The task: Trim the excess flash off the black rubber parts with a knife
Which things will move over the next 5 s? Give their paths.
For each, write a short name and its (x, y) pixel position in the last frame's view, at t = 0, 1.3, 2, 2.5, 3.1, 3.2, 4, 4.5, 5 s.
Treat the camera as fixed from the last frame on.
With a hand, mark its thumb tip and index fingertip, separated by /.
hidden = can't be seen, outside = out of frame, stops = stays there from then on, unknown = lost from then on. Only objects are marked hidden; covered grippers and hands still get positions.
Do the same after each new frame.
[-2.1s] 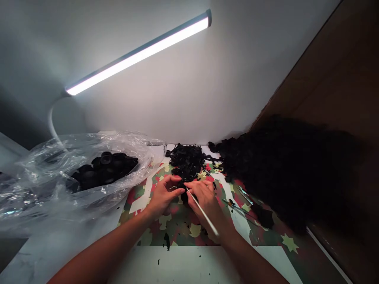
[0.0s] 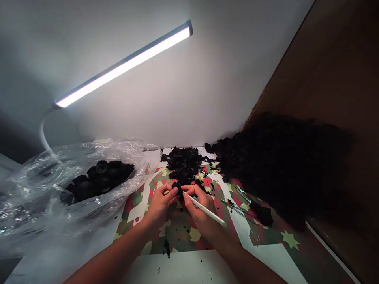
white-handled craft knife: (205, 209) (217, 198) (200, 199) (208, 180) (203, 179) (199, 186) (195, 188) (194, 187) (207, 179)
round black rubber part: (177, 189) (185, 189) (186, 195) (185, 193) (186, 197) stops
left hand: (178, 188)/(173, 194) (178, 186)/(181, 188) (188, 195)/(192, 190) (192, 201)/(191, 188) (189, 195)/(187, 195) (191, 196)/(187, 196) (192, 197)/(189, 198) (190, 196)/(188, 196) (189, 195)/(186, 196)
right hand: (186, 193)/(185, 200) (201, 184)/(194, 185) (195, 194)/(192, 199) (190, 186)/(193, 188) (190, 188)/(191, 187) (187, 192)/(187, 191) (191, 191)/(192, 197) (195, 192)/(192, 197) (198, 184)/(196, 186)

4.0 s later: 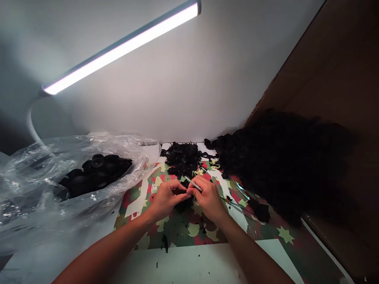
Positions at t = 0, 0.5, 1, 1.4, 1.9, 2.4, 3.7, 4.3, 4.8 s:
white-handled craft knife: (194, 185) (194, 184) (207, 176) (186, 190) (207, 180) (187, 197) (202, 182) stops
round black rubber part: (184, 196) (183, 196) (184, 195) (185, 198) (185, 195) (185, 190) (185, 192) (184, 188) (183, 189)
left hand: (191, 193)/(188, 194) (190, 192)/(187, 192) (189, 191)/(185, 193) (189, 193)/(185, 196) (187, 189)/(183, 192) (187, 190)/(184, 192) (185, 188)/(183, 187) (190, 195)/(186, 181) (190, 195)/(187, 186)
right hand: (191, 188)/(191, 194) (194, 188)/(191, 193) (198, 180)/(196, 182) (197, 190)/(190, 191) (197, 182)/(196, 185) (195, 187)/(191, 189) (206, 184)/(204, 189) (191, 184)/(192, 190) (192, 184)/(194, 193)

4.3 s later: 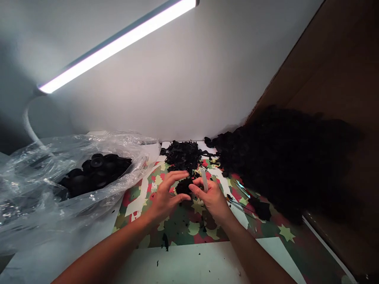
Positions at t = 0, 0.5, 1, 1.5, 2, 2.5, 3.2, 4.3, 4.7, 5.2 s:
white-handled craft knife: (204, 179) (203, 180) (199, 179) (195, 185) (190, 180) (214, 164) (209, 180) (222, 182) (235, 172) (221, 174)
round black rubber part: (184, 187) (182, 188) (185, 187) (184, 186) (184, 188) (193, 209) (187, 191) (188, 188) (185, 184) (160, 179)
left hand: (190, 194)/(185, 180) (190, 194)/(187, 184) (188, 191)/(184, 183) (189, 194)/(184, 191) (193, 196)/(185, 194) (195, 205)/(190, 207) (191, 195)/(185, 191) (191, 196)/(185, 176) (182, 181)/(188, 177) (160, 180)/(164, 174)
right hand: (190, 183)/(192, 189) (192, 183)/(194, 192) (188, 186)/(190, 196) (189, 186)/(186, 185) (197, 189)/(193, 192) (209, 176)/(206, 178) (191, 185)/(192, 183) (196, 185)/(205, 184) (216, 170)/(210, 177) (210, 175)/(207, 178)

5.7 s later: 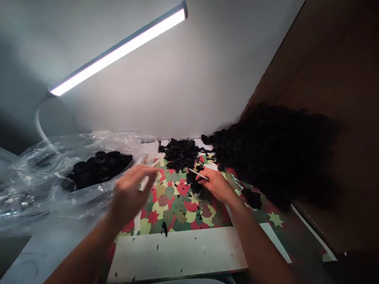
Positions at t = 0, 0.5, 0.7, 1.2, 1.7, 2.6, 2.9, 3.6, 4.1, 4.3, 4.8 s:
white-handled craft knife: (199, 174) (223, 170) (218, 175) (209, 186) (211, 185) (214, 179) (212, 181) (216, 171) (212, 185) (206, 189) (200, 196)
round black rubber part: (115, 168) (77, 166) stops
black rubber part with ragged flash: (195, 181) (190, 176) (185, 174) (180, 173) (180, 173) (180, 174) (180, 173) (184, 175) (177, 173) (177, 174) (176, 177)
left hand: (154, 174)/(157, 172) (184, 176)/(179, 171) (181, 174)/(176, 168) (180, 174)/(175, 168) (181, 175)/(175, 168) (182, 176)/(176, 169) (182, 176)/(176, 169) (178, 171)/(177, 171) (181, 178)/(177, 165) (182, 179)/(179, 171) (182, 177)/(177, 166)
right hand: (200, 181)/(196, 182) (213, 163)/(198, 165) (205, 166)/(195, 169) (189, 177)/(191, 183) (190, 176)/(191, 182) (194, 172)/(196, 180) (191, 176)/(191, 182) (204, 165)/(202, 170) (192, 173)/(193, 179) (188, 179)/(189, 184) (184, 181)/(183, 185)

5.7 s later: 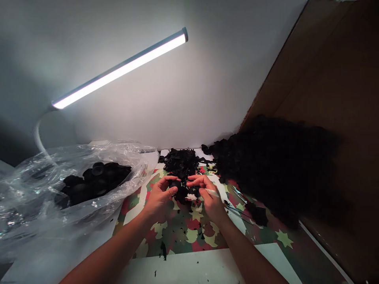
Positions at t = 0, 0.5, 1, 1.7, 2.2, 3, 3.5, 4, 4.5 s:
white-handled craft knife: (211, 192) (182, 205) (184, 201) (184, 211) (163, 253) (196, 183) (193, 195) (203, 179) (187, 183)
black rubber part with ragged flash: (178, 189) (179, 190) (175, 186) (175, 190) (157, 175) (179, 189) (179, 199) (179, 190) (176, 190)
left hand: (179, 188)/(177, 180) (183, 193)/(187, 184) (177, 185)/(181, 181) (180, 190)/(177, 192) (165, 172)/(160, 178) (185, 194)/(183, 182) (183, 187)/(180, 175) (183, 192)/(183, 185) (181, 189)/(180, 182)
right hand: (199, 185)/(193, 187) (183, 194)/(183, 197) (181, 189)/(186, 199) (178, 193)/(183, 201) (170, 208)/(173, 220) (189, 186)/(183, 183) (185, 192)/(181, 191) (183, 189)/(187, 187) (184, 191)/(184, 190)

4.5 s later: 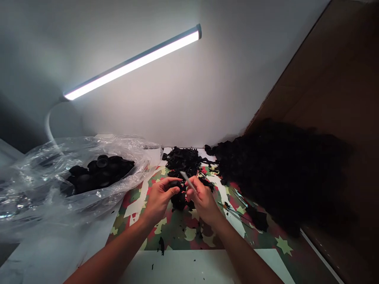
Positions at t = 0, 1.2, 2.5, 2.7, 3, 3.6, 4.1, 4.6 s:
white-handled craft knife: (189, 181) (168, 235) (190, 185) (179, 194) (203, 173) (204, 177) (205, 176) (202, 181)
black rubber part with ragged flash: (177, 188) (167, 181) (176, 193) (176, 194) (171, 182) (181, 188) stops
left hand: (183, 187)/(182, 180) (171, 175)/(170, 178) (180, 196)/(181, 194) (178, 196)/(182, 195) (174, 184)/(173, 179) (182, 194)/(182, 182) (181, 192)/(181, 183) (184, 197)/(183, 183)
right hand: (186, 189)/(185, 189) (179, 211)/(181, 221) (187, 192)/(182, 195) (188, 196)/(182, 197) (199, 182)/(199, 188) (186, 187)/(186, 196) (189, 186)/(188, 195) (183, 190)/(184, 199)

